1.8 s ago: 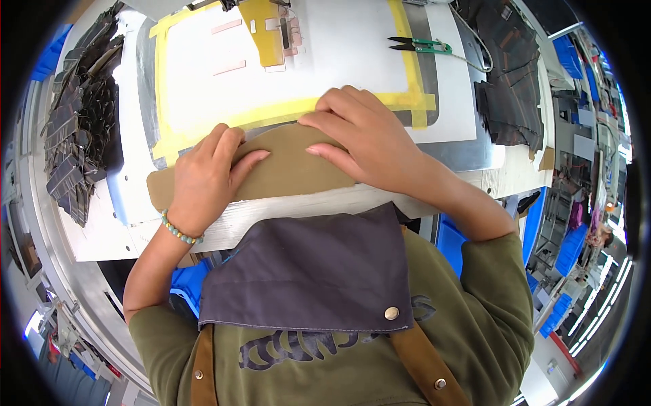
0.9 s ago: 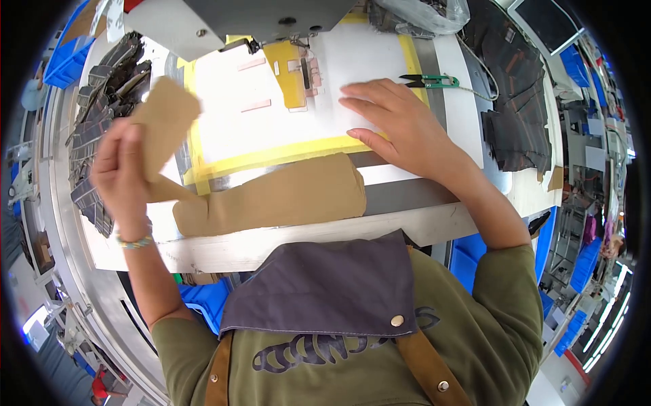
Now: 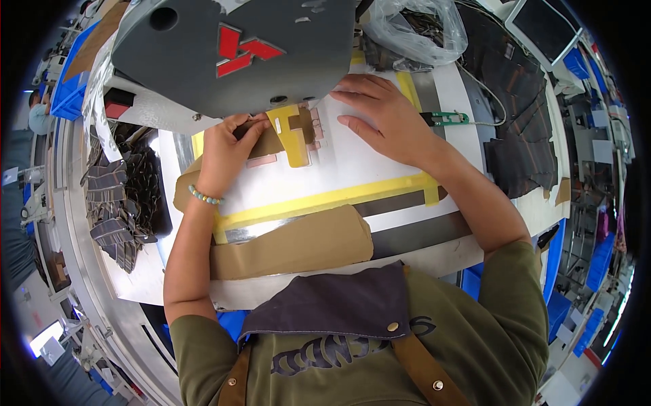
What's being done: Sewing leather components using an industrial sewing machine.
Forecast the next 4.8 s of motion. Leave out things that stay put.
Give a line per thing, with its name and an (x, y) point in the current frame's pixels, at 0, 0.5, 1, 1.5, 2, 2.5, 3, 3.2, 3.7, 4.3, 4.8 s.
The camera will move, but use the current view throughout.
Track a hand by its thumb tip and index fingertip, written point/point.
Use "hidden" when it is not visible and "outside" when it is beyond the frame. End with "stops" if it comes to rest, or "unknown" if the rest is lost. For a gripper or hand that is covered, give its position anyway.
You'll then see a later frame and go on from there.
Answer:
tan leather strip: (244, 149) (249, 148) (226, 145) stops
pair of dark striped straps: hidden hidden hidden hidden hidden (121, 175) (102, 167) (141, 188) (256, 237) (279, 223) (206, 192)
left hand: (261, 126)/(260, 119) (263, 124)/(262, 118) (189, 145)/(178, 137) (261, 185)/(245, 138) (229, 172)/(210, 135) (116, 181)/(113, 168) (96, 186)/(91, 183) (125, 196)/(119, 193) (244, 229)/(235, 226) (252, 214)/(246, 217) (177, 184)/(171, 193)
right hand: (344, 124)/(336, 98) (329, 160)/(309, 137) (330, 161)/(310, 136) (333, 159)/(312, 133) (343, 155)/(324, 132) (345, 153)/(331, 131) (344, 149)/(319, 123) (313, 185)/(276, 145) (316, 236)/(307, 223) (348, 141)/(347, 125) (490, 36)/(502, 22)

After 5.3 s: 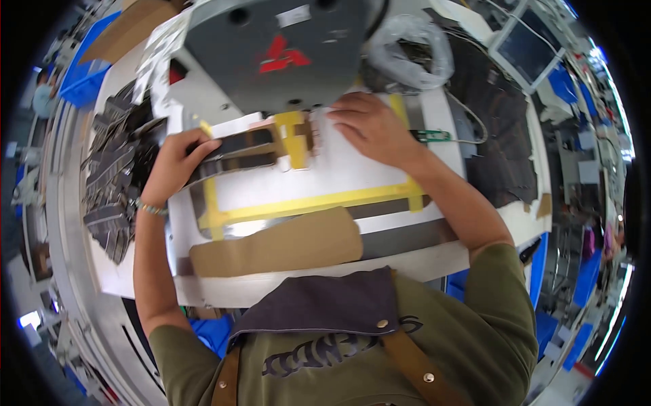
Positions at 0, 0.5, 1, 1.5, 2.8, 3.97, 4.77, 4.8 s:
left hand: (214, 143)/(205, 150) (252, 139)/(245, 133) (263, 177)/(268, 141) (262, 187)/(267, 150) (258, 189)/(268, 152) (258, 191)/(266, 149) (257, 192)/(262, 153) (257, 193)/(262, 153)
right hand: (339, 126)/(334, 120) (339, 140)/(327, 131) (329, 160)/(313, 148) (328, 160)/(311, 147) (333, 167)/(317, 151) (336, 166)/(320, 149) (340, 153)/(331, 142) (339, 157)/(330, 145)

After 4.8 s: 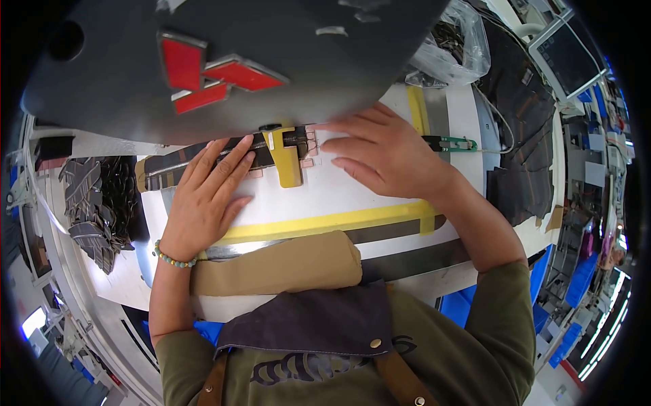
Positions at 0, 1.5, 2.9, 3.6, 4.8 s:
left hand: (242, 200)/(245, 154) (249, 198)/(248, 150) (251, 198)/(253, 148) (255, 196)/(257, 147) (257, 195)/(255, 146)
right hand: (340, 163)/(329, 149) (339, 145)/(327, 129) (327, 166)/(307, 151) (325, 180)/(313, 159) (326, 165)/(315, 153)

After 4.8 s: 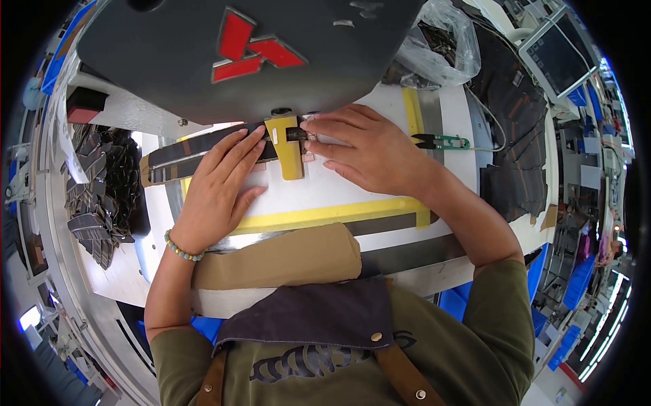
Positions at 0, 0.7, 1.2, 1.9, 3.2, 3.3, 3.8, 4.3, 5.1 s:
clear plastic bag of small tabs: (439, 45) (439, 45) (439, 45) (428, 40) (423, 48) (422, 50) (430, 56) (434, 64) (453, 70)
left hand: (259, 190)/(259, 142) (258, 190)/(259, 141) (257, 193)/(261, 152) (254, 188)/(261, 150) (286, 202)/(295, 183) (349, 187)/(350, 146) (385, 52)/(374, 50) (382, 47)/(368, 41) (405, 113)/(407, 70)
right hand: (326, 162)/(316, 150) (329, 163)/(316, 149) (331, 165)/(314, 149) (444, 39)/(440, 27) (405, 64)/(412, 26) (395, 71)/(413, 27) (402, 77)/(428, 30) (428, 75)/(428, 57) (464, 81)/(459, 65)

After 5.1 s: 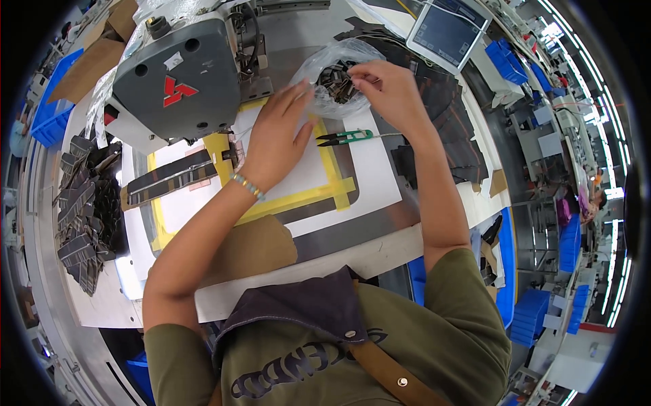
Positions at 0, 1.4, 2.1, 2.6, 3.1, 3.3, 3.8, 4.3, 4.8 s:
small dark fabric tab: (352, 74) (237, 172) (234, 151) (235, 155) (231, 153) (231, 154) (237, 144) stops
left hand: (311, 123)/(305, 91) (236, 179)/(237, 177) (215, 183)/(216, 158) (234, 198)/(230, 160) (229, 198)/(229, 160) (231, 195)/(227, 163) (229, 194)/(228, 161) (231, 175)/(231, 143) (230, 172)/(230, 141)
right hand: (353, 85)/(347, 73) (246, 179)/(248, 174) (246, 148)/(247, 144) (241, 152)/(242, 149) (252, 167)/(244, 157) (260, 178)/(244, 162) (256, 166)/(251, 134) (260, 150)/(256, 123) (258, 146)/(255, 120)

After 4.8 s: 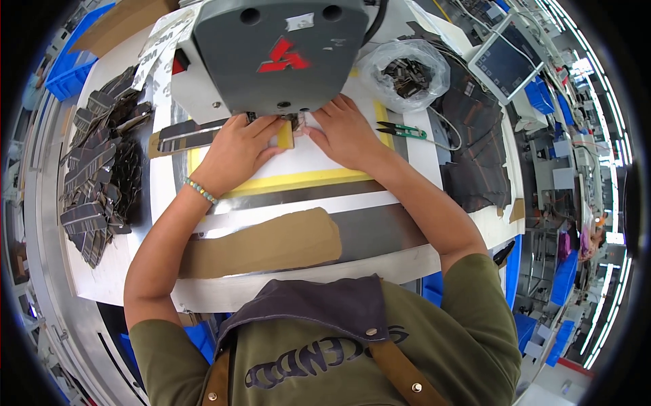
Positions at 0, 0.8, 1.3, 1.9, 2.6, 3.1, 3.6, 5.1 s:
black panel with orange stripes: (478, 183) (478, 183) (474, 178) (367, 129) (366, 130) (367, 129) (365, 129) (368, 117)
left hand: (274, 154)/(279, 122) (256, 166)/(267, 133) (259, 168)/(270, 133) (271, 159)/(276, 142) (281, 174)/(290, 143) (285, 176)/(288, 143) (277, 175)/(287, 145) (257, 148)/(272, 124)
right hand: (307, 133)/(309, 105) (442, 149)/(440, 138) (459, 171)/(464, 165) (307, 138)/(305, 125) (307, 132)/(307, 121) (327, 149)/(305, 146) (322, 151)/(297, 155) (321, 133)/(300, 132)

